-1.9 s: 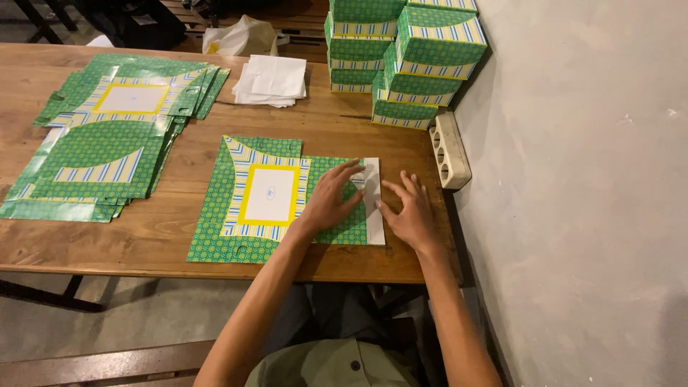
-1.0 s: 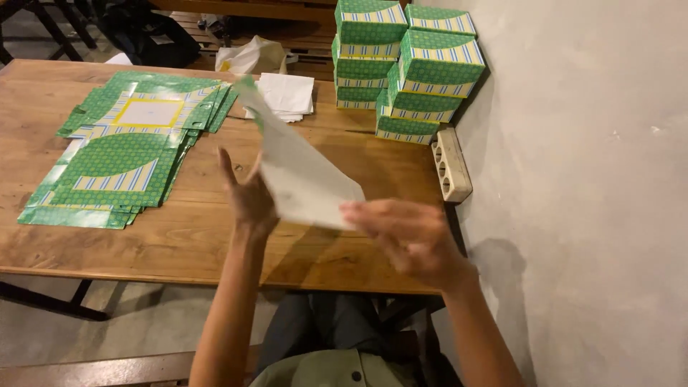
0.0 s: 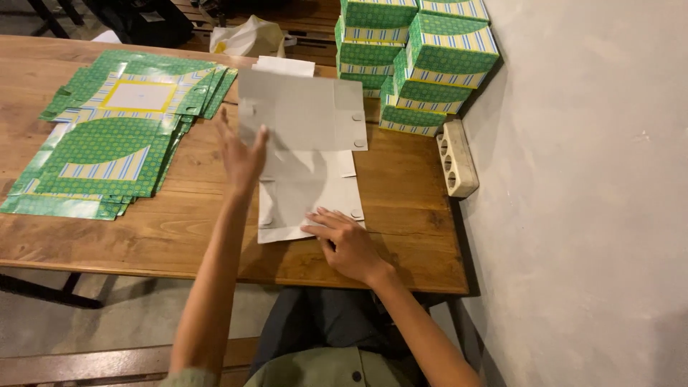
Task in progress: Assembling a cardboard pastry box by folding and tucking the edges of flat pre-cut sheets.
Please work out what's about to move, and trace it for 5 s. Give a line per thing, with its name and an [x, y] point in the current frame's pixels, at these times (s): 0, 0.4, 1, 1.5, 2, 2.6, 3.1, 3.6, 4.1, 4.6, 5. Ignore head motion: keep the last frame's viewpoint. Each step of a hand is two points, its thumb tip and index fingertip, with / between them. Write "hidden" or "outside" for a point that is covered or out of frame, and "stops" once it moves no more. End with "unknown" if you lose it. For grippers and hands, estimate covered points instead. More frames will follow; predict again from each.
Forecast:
flat green-and-white cardboard box sheet: [307, 159] [311, 175] [313, 178] [314, 178] [316, 180] [315, 185] stops
left hand: [270, 125]/[226, 108] [329, 235]/[329, 215] [345, 260]/[330, 219] [345, 264]/[329, 222] [343, 251]/[330, 225] [344, 260]/[325, 214] [344, 263]/[326, 206] stops
right hand: [319, 239]/[302, 231] [330, 249]/[321, 245] [377, 248]/[379, 233] [355, 257]/[349, 244] [353, 259]/[349, 250] [358, 255]/[358, 243] [352, 258]/[351, 219] [350, 246]/[353, 214] [349, 254]/[355, 214] [349, 256]/[359, 213] [347, 243]/[362, 211]

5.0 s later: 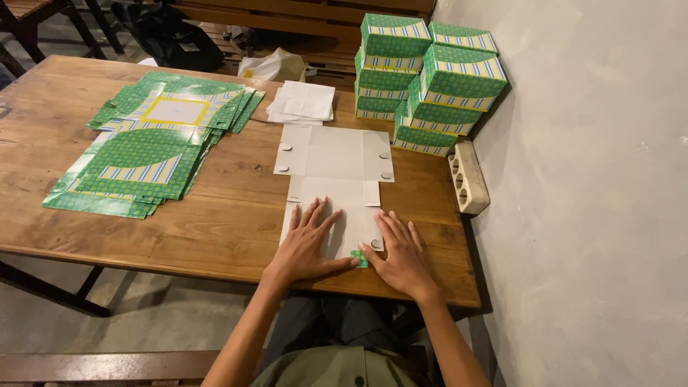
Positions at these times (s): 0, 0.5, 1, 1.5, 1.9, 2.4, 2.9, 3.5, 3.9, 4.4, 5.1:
left hand: [356, 267]/[343, 214] [356, 267]/[342, 214] [355, 267]/[342, 215] [306, 235]/[297, 219] [286, 275]/[278, 256] [296, 270]/[299, 252] [300, 254]/[302, 219] [301, 266]/[306, 221] [302, 255]/[305, 221] [302, 269]/[307, 225] [303, 251]/[305, 221]
right hand: [360, 247]/[374, 218] [363, 268]/[363, 228] [362, 260]/[363, 232] [361, 250]/[363, 233] [366, 259]/[350, 233] [341, 260]/[322, 234] [322, 270]/[310, 251] stops

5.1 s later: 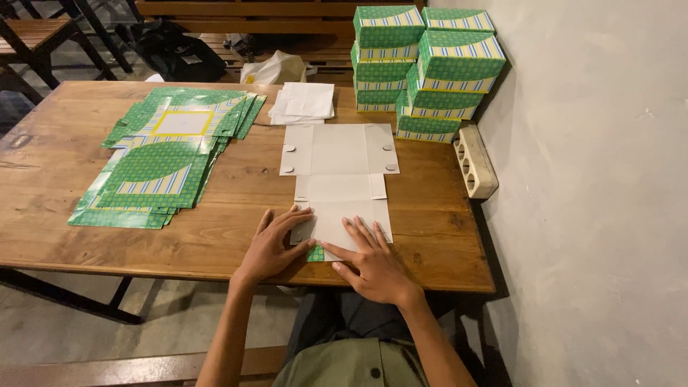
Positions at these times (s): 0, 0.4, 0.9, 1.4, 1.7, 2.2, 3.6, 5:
left hand: [313, 246]/[312, 218] [313, 257]/[315, 229] [313, 262]/[317, 232] [313, 256]/[315, 229] [314, 248]/[315, 227] [309, 258]/[320, 241] [313, 240]/[298, 235] [381, 263]/[372, 231]
right hand: [332, 264]/[319, 246] [332, 265]/[320, 247] [331, 266]/[321, 248] [332, 265]/[321, 247] [332, 264]/[319, 247] [333, 266]/[325, 246] [380, 241]/[387, 236] [377, 227]/[384, 206]

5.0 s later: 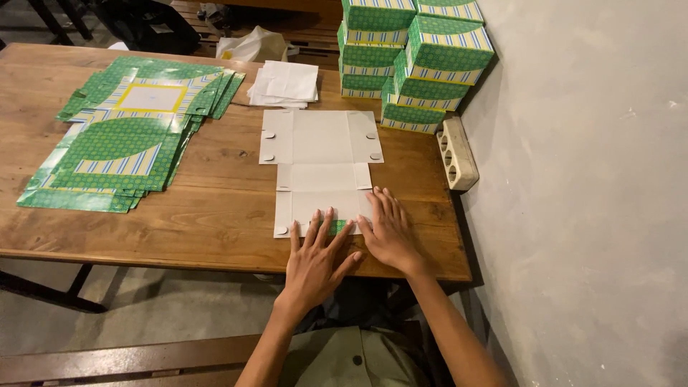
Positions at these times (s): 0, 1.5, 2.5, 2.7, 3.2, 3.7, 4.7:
left hand: [361, 255]/[353, 223] [359, 256]/[352, 223] [350, 253]/[331, 208] [336, 257]/[314, 204] [324, 249]/[285, 202] [322, 245]/[274, 204] [288, 230]/[278, 203]
right hand: [358, 219]/[366, 197] [362, 226]/[360, 195] [356, 221]/[340, 200] [322, 222]/[321, 204] [299, 224]/[317, 201] [296, 222]/[317, 203] [300, 227]/[312, 199]

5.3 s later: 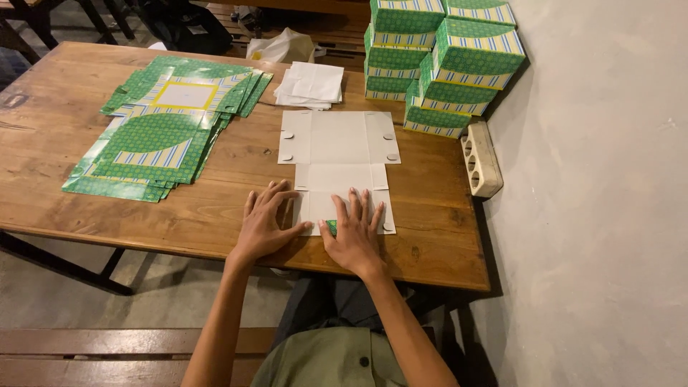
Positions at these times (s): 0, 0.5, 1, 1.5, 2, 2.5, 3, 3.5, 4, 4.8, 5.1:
left hand: [308, 228]/[299, 196] [321, 236]/[305, 204] [306, 233]/[308, 228] [313, 234]/[318, 235] [338, 249]/[345, 237] [359, 249]/[350, 242] [373, 249]/[370, 224] [396, 257]/[374, 215] stops
right hand: [320, 223]/[332, 198] [340, 225]/[346, 200] [395, 237]/[393, 215] [402, 231]/[388, 215] [372, 241]/[362, 231] [396, 234]/[396, 216] [397, 227]/[403, 216] [401, 225]/[396, 218] [388, 236]/[384, 225] [376, 199]/[397, 189] [376, 214]/[395, 195]

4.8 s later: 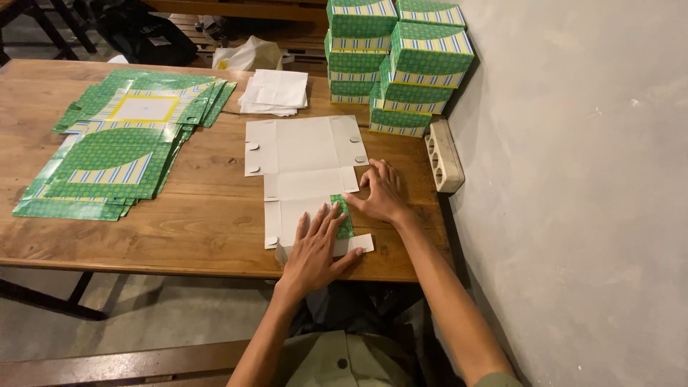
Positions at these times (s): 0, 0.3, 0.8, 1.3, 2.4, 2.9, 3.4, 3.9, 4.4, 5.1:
left hand: [363, 252]/[346, 217] [363, 252]/[345, 216] [361, 255]/[343, 219] [363, 254]/[341, 220] [360, 254]/[342, 220] [363, 253]/[339, 218] [364, 253]/[340, 217] [362, 256]/[340, 218] [363, 258]/[342, 221] [294, 234]/[254, 215]
right hand: [343, 199]/[364, 189] [344, 215]/[363, 195] [351, 242]/[362, 204] [342, 204]/[368, 182] [349, 241]/[360, 191] [345, 208]/[368, 176] [334, 191]/[362, 167] [348, 240]/[364, 201] [347, 223]/[363, 191] [342, 200]/[328, 186]

